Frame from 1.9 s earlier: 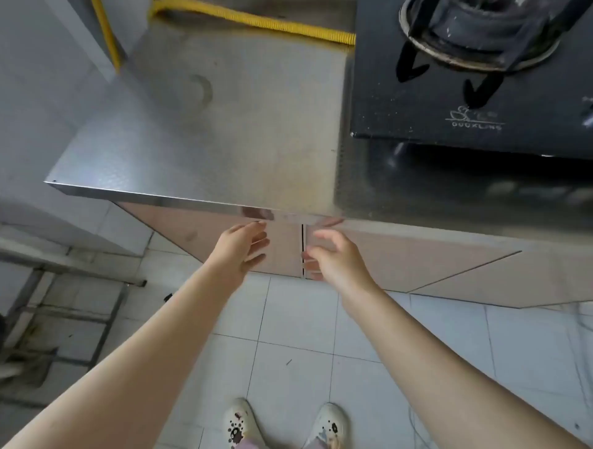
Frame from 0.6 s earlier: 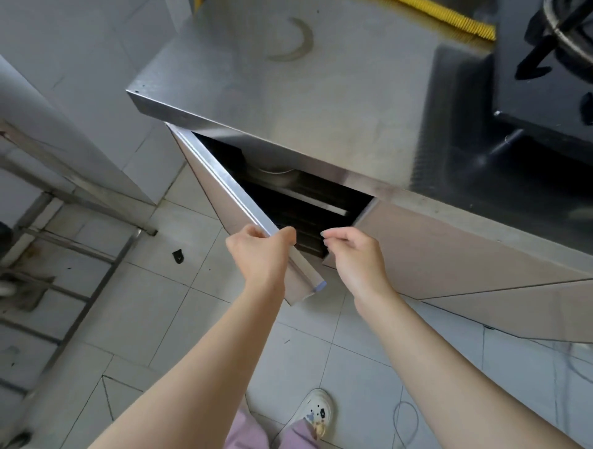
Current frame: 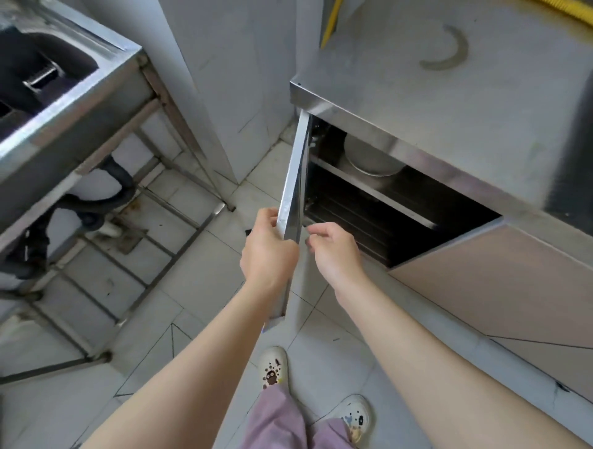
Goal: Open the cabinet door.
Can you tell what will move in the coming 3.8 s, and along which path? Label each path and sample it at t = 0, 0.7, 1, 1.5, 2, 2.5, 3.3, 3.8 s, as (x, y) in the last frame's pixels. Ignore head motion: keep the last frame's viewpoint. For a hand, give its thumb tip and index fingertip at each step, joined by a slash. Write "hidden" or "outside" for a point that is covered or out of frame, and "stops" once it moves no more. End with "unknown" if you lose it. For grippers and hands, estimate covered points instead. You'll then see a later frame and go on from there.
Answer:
pink cabinet door with metal trim: (289, 218) (226, 219) stops
pink cabinet door with metal trim: (510, 287) (510, 287) (510, 287) (529, 298) (531, 296) (571, 358) outside outside
left hand: (283, 244)/(284, 214) (302, 219)/(304, 178) (425, 244)/(432, 211) (521, 249)/(514, 229) (549, 246)/(505, 257) (579, 373)/(520, 374) outside outside/(590, 343)
right hand: (317, 239)/(305, 227) (356, 232)/(346, 222) (453, 250)/(440, 240) (549, 294)/(536, 283) (582, 291)/(592, 295) outside outside outside

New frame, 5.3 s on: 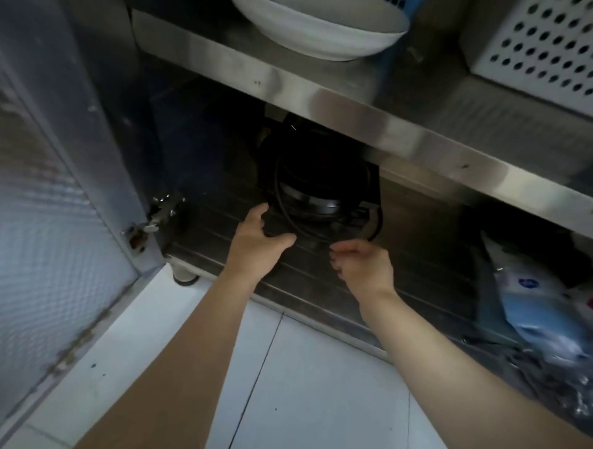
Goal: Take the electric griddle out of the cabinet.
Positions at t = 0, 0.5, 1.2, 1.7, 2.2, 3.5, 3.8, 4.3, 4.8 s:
round black electric griddle: (320, 171) (320, 171) (317, 183) (329, 224) (331, 235) (352, 245) (351, 248) (343, 310) hidden
black power plug with cord: hidden hidden (280, 133) (280, 133) (284, 217) (403, 246) (396, 247) (410, 297) hidden
left hand: (295, 231)/(267, 200) (271, 226)/(253, 205) (271, 220)/(251, 200) (266, 213)/(247, 193) (273, 234)/(257, 230) (322, 230)/(299, 224) (340, 230)/(299, 223) (325, 295)/(256, 268) unknown
right hand: (339, 257)/(329, 246) (305, 192)/(300, 212) (309, 201)/(302, 219) (353, 260)/(349, 276) (310, 253)/(314, 240) (386, 258)/(403, 272) (380, 262)/(398, 266) (396, 321)/(413, 319) unknown

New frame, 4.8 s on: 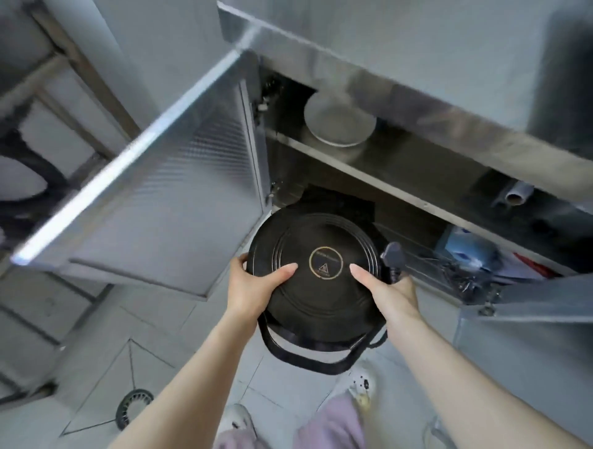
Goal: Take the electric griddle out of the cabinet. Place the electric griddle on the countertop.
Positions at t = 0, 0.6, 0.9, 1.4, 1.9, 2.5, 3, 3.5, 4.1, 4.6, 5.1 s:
round black electric griddle: (321, 276) (303, 102) outside outside outside outside outside outside outside outside outside
black power plug with cord: (393, 256) (485, 67) outside outside outside outside outside outside outside outside outside
left hand: (296, 267)/(260, 253) outside/(107, 21) outside outside outside outside outside outside outside outside outside
right hand: (351, 266)/(376, 265) (412, 10)/(475, 86) outside outside outside outside outside outside outside outside outside

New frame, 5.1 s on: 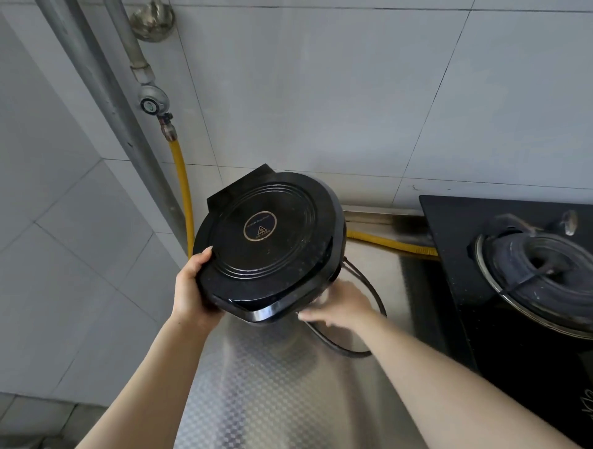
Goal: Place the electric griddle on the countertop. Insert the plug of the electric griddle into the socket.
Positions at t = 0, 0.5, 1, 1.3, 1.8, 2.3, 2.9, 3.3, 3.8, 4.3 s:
round black electric griddle: (267, 239) (277, 291) (294, 321) stops
black power plug with cord: (348, 234) (341, 236) (334, 234) (333, 234) (341, 238) (342, 237) (365, 207) (408, 31) outside outside
left hand: (216, 254)/(228, 246) (225, 287)/(240, 285) (245, 309)/(252, 309) (248, 302)/(251, 306) (284, 249)/(270, 224) (316, 238)/(310, 215) (317, 222)/(315, 200) (352, 96)/(346, 51) outside outside
right hand: (301, 314)/(312, 303) (360, 237)/(362, 243) (340, 196)/(340, 201) (339, 241)/(337, 251) (366, 236)/(361, 245) (353, 240)/(350, 229) (364, 219)/(365, 224) (400, 45)/(398, 58) outside outside

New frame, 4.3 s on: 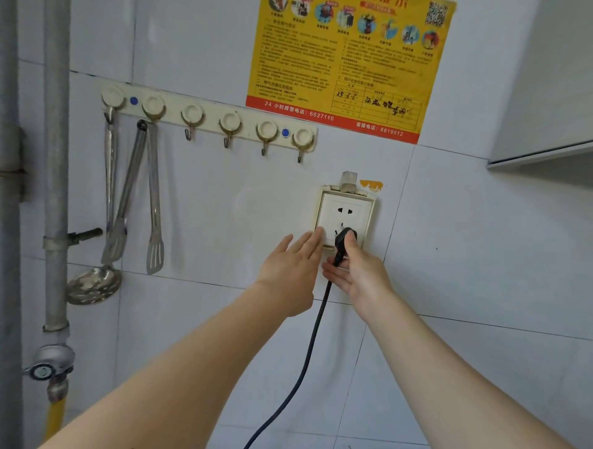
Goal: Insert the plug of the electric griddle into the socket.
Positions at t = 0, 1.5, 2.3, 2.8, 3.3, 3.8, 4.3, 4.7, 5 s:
left hand: (312, 281)/(323, 231) (306, 266)/(321, 223) outside outside outside outside outside outside outside
right hand: (345, 232)/(333, 248) (343, 221)/(350, 255) outside outside outside outside outside outside outside

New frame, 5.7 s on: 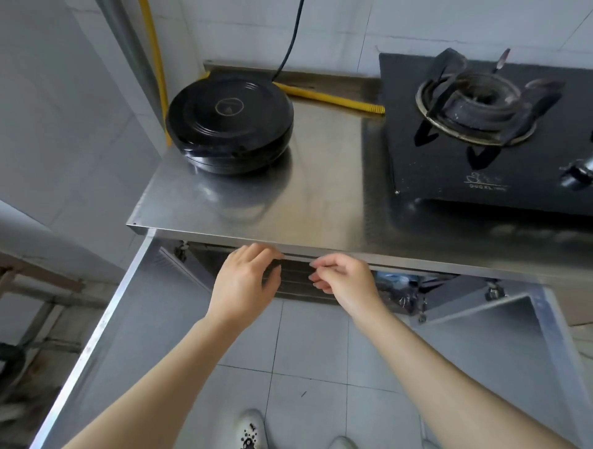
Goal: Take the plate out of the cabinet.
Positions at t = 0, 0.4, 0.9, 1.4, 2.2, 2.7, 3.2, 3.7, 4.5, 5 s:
white plate with flower pattern: hidden (253, 241) (253, 241) (257, 232) (250, 313) (186, 330) (268, 173) (336, 91) (343, 111) (340, 104)
left hand: (273, 270)/(278, 259) (267, 278)/(269, 268) (239, 228)/(218, 218) (231, 228)/(226, 220) (207, 309)/(214, 307) (125, 300)/(143, 289) (205, 161)/(211, 156) (310, 107)/(296, 70) (325, 125)/(324, 99) (315, 126)/(316, 98)
right hand: (323, 272)/(311, 267) (302, 280)/(292, 277) (291, 234)/(288, 227) (278, 223)/(281, 216) (289, 306)/(285, 298) (270, 318)/(266, 294) (311, 228)/(316, 202) (345, 142)/(348, 131) (353, 156)/(352, 145) (350, 155)/(351, 148)

